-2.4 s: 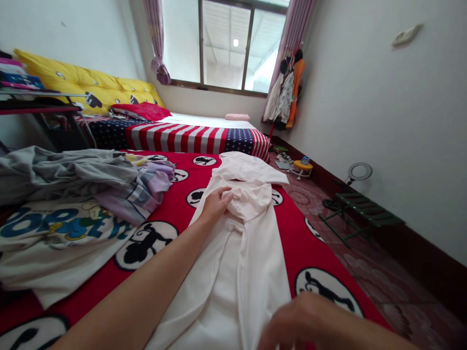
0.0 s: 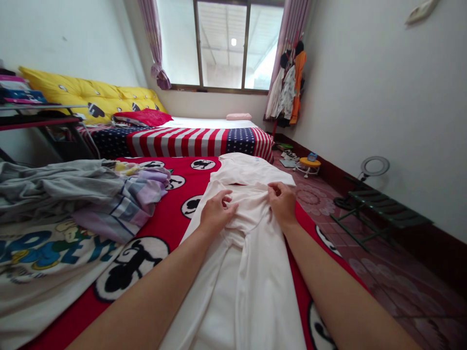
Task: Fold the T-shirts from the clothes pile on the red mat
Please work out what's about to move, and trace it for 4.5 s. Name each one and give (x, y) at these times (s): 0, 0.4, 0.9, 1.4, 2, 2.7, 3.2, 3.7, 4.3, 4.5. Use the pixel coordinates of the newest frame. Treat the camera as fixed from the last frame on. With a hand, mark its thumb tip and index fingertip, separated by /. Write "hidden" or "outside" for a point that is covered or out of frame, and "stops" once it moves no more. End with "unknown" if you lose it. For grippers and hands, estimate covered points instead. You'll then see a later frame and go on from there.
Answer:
white T-shirt with pink print: (241, 258) (240, 255) (241, 255) (242, 255) (241, 255) (240, 255) (241, 255) (244, 262) (223, 314) (223, 316)
left hand: (236, 204)/(233, 193) (238, 201)/(239, 194) (237, 207)/(238, 206) (225, 195)/(223, 186) (233, 217)/(227, 222) (234, 233)/(230, 234) (248, 221)/(235, 200) (248, 221)/(237, 201) outside/(161, 343) outside
right hand: (270, 188)/(268, 187) (260, 197)/(260, 198) (262, 196)/(260, 196) (260, 193)/(262, 184) (256, 196)/(253, 197) (256, 199)/(254, 198) (259, 201)/(261, 190) (259, 204)/(265, 193) outside outside

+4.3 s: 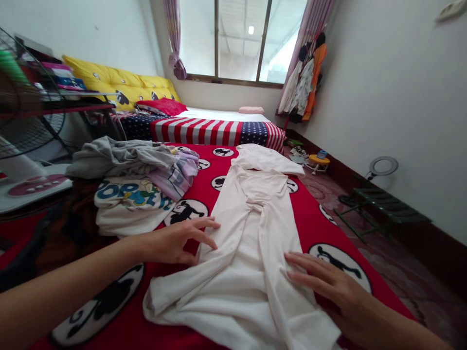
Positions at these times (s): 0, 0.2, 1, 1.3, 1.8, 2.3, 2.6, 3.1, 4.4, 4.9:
white T-shirt with pink print: (252, 243) (253, 242) (256, 196) (257, 195) (257, 229) (258, 230) (259, 230) (258, 228) stops
left hand: (192, 261)/(215, 252) (193, 272)/(211, 275) (243, 181)/(238, 181) (245, 198)/(237, 185) (217, 222)/(216, 214) (271, 197)/(271, 195) (287, 212)/(281, 207) (280, 182)/(271, 183) (245, 179)/(241, 176) (239, 195)/(241, 193)
right hand: (318, 293)/(291, 276) (309, 311)/(283, 296) (278, 197)/(280, 188) (280, 206)/(280, 194) (301, 219)/(295, 209) (289, 189)/(289, 188) (294, 186)/(291, 188) (277, 201)/(278, 206) (292, 192)/(291, 194) (280, 199)/(279, 194)

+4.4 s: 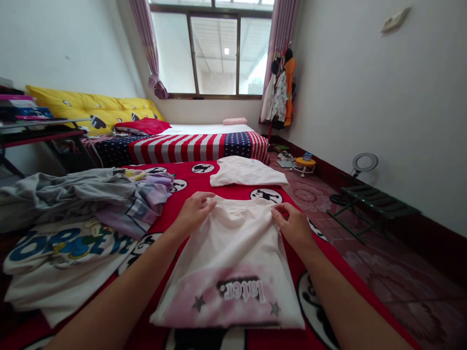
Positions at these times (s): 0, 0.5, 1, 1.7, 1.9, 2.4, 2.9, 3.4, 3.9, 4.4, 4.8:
white T-shirt with pink print: (235, 258) (233, 260) (232, 261) (235, 256) (235, 257) (235, 259) (235, 261) (227, 252) (236, 258) (235, 253) (234, 253)
left hand: (218, 202)/(216, 197) (211, 223)/(216, 219) (207, 229)/(208, 225) (211, 195)/(214, 195) (208, 198)/(210, 192) (188, 291)/(179, 286) (195, 273)/(200, 255) (186, 285)/(194, 249) (181, 292)/(189, 263) (271, 307)/(275, 270) (273, 296)/(281, 269)
right hand: (273, 210)/(274, 211) (262, 219)/(260, 212) (265, 236)/(261, 232) (268, 208)/(273, 205) (267, 211)/(272, 203) (239, 248)/(235, 246) (216, 210)/(214, 209) (209, 193)/(213, 193) (208, 200)/(212, 198) (269, 202)/(275, 216) (269, 215)/(267, 216)

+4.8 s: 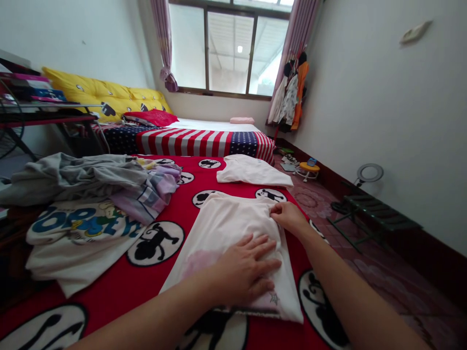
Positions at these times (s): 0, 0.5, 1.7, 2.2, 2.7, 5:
white T-shirt with pink print: (237, 247) (235, 247) (233, 253) (240, 254) (242, 251) (246, 209)
left hand: (275, 288)/(284, 265) (277, 291)/(289, 272) (216, 191)/(217, 191) (240, 224)/(240, 210) (240, 221)/(235, 205) (177, 181)/(188, 186)
right hand: (273, 215)/(271, 215) (278, 209)/(277, 209) (246, 218)/(244, 221) (263, 209)/(261, 211) (262, 210)/(269, 200) (278, 188)/(278, 195)

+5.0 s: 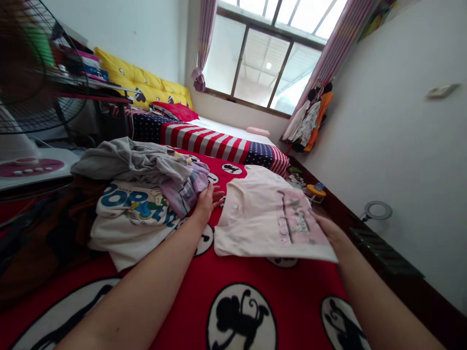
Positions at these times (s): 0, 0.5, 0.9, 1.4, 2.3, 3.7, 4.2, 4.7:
white T-shirt with pink print: (269, 222) (275, 231) (276, 232) (277, 231) (278, 230) (280, 228) (273, 231) (270, 229)
left hand: (214, 182)/(220, 188) (234, 198)/(232, 196) (237, 204)/(238, 201) (241, 216)/(244, 218) (235, 212)/(240, 213) (243, 209)/(247, 206) (260, 231)/(256, 216) (248, 192)/(250, 192)
right hand: (306, 210)/(304, 216) (269, 253)/(265, 243) (260, 244)/(267, 258) (251, 242)/(246, 236) (252, 241)/(247, 234) (263, 234)/(257, 226) (297, 227)/(306, 225) (292, 226)/(289, 223)

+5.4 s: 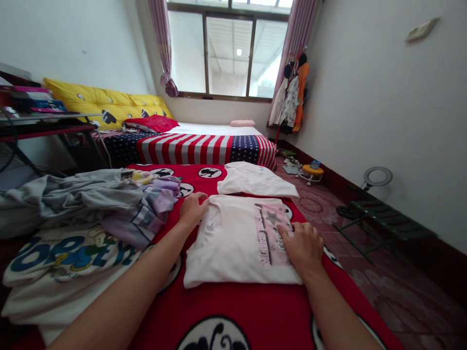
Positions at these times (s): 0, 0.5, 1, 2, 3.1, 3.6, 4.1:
white T-shirt with pink print: (247, 239) (242, 239) (248, 212) (256, 178) (251, 176) stops
light grey garment: (73, 195) (73, 195) (73, 195) (73, 195) (71, 193) (109, 190) (177, 217)
left hand: (208, 199)/(208, 198) (200, 208)/(203, 205) (200, 209)/(205, 208) (202, 209)/(206, 208) (154, 177)/(152, 173) (133, 174)/(130, 169) (187, 179)/(188, 178)

